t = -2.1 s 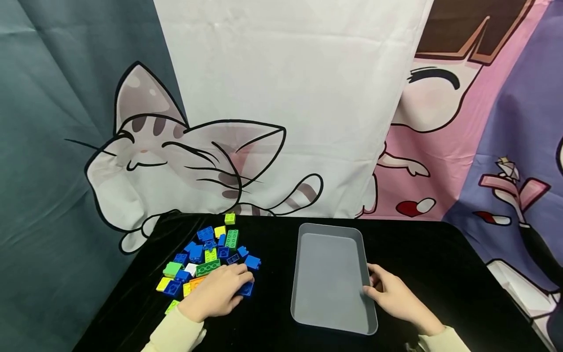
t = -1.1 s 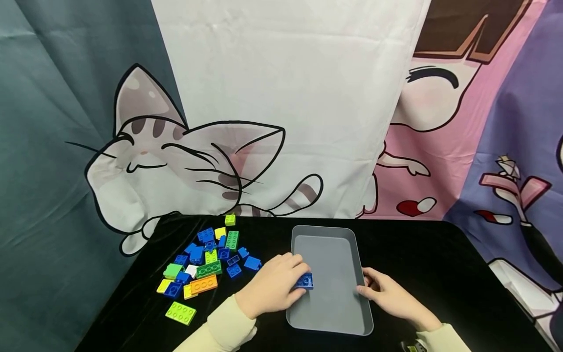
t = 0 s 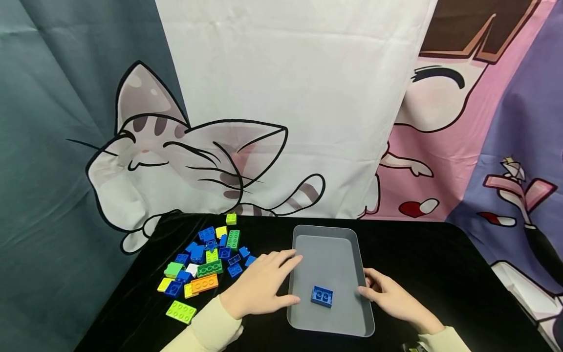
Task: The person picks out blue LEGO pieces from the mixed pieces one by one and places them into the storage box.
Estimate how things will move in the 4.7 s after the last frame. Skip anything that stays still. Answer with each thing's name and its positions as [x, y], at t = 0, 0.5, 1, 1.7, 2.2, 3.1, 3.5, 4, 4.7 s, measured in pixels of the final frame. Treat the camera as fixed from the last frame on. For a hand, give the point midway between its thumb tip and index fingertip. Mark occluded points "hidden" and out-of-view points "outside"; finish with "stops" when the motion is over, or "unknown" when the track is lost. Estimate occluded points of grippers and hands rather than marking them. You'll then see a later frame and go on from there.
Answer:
blue square LEGO brick: [252, 261] [254, 263] [257, 264] [260, 265] [278, 269] [319, 286] [321, 288] [317, 293] [317, 293]
left hand: [300, 278] [270, 267] [257, 266] [260, 266] [280, 271] [320, 287] [323, 290] [324, 297] [280, 274]

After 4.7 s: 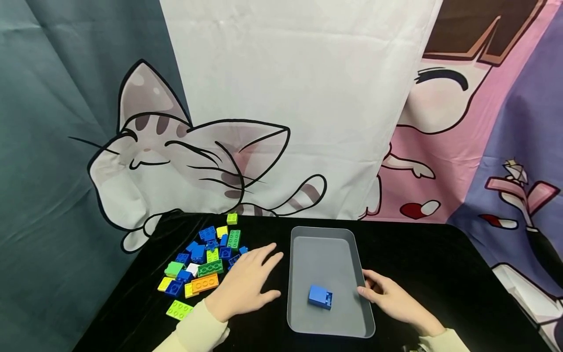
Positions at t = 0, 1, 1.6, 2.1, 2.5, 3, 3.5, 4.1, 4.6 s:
small blue LEGO brick: [234, 259] hidden [237, 256] [250, 250] [276, 258] [298, 270] [302, 294] stops
left hand: [281, 275] [236, 261] [233, 258] [247, 253] [273, 259] [296, 272] [314, 288] [292, 282] [266, 274]

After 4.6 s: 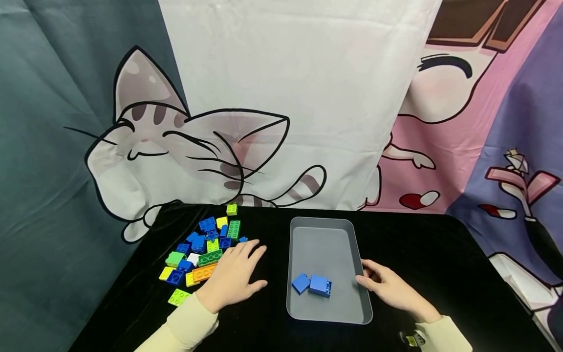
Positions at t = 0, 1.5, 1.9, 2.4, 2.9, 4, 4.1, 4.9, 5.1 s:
blue four-stud LEGO brick: hidden [249, 258] [267, 254] [290, 259] [307, 267] [305, 258] stops
left hand: [265, 265] [251, 258] [270, 253] [293, 259] [312, 268] [282, 254] [278, 252] [252, 247] [248, 247]

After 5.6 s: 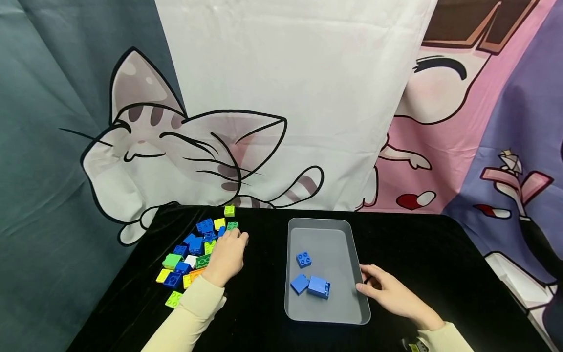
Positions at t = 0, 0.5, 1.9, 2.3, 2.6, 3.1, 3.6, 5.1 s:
small blue two-stud LEGO brick: [249, 243] [256, 247] [300, 284] [300, 302] stops
left hand: [241, 250] [255, 249] [304, 286] [309, 286] [304, 279] [283, 259] [252, 247] [234, 247]

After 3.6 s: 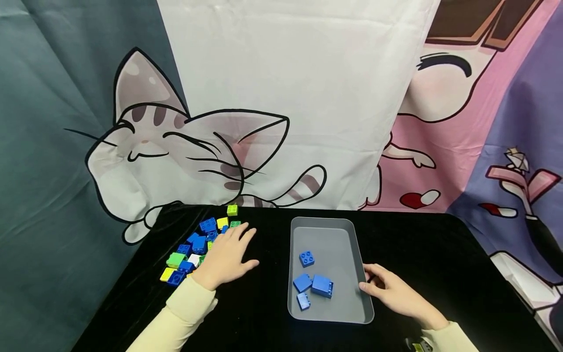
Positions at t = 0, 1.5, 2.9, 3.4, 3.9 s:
blue four-stud LEGO brick: hidden [235, 246] [296, 248] [304, 271] [304, 271]
left hand: [255, 246] [237, 246] [299, 249] [306, 251] [286, 248]

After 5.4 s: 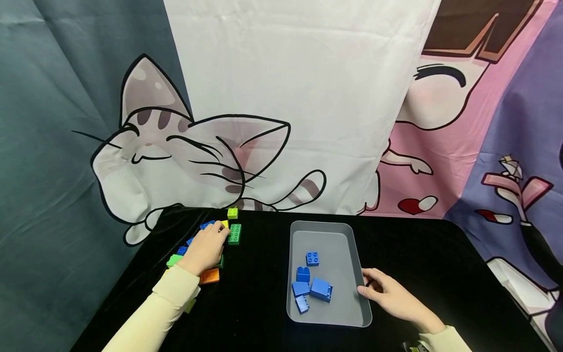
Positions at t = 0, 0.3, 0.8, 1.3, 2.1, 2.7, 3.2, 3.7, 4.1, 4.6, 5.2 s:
narrow blue LEGO brick: hidden hidden hidden [234, 236] [274, 254] [290, 265] [300, 269] stops
left hand: [224, 239] [223, 241] [224, 243] [233, 237] [276, 254] [292, 265] [298, 273] [283, 273] [264, 268] [235, 247] [215, 241]

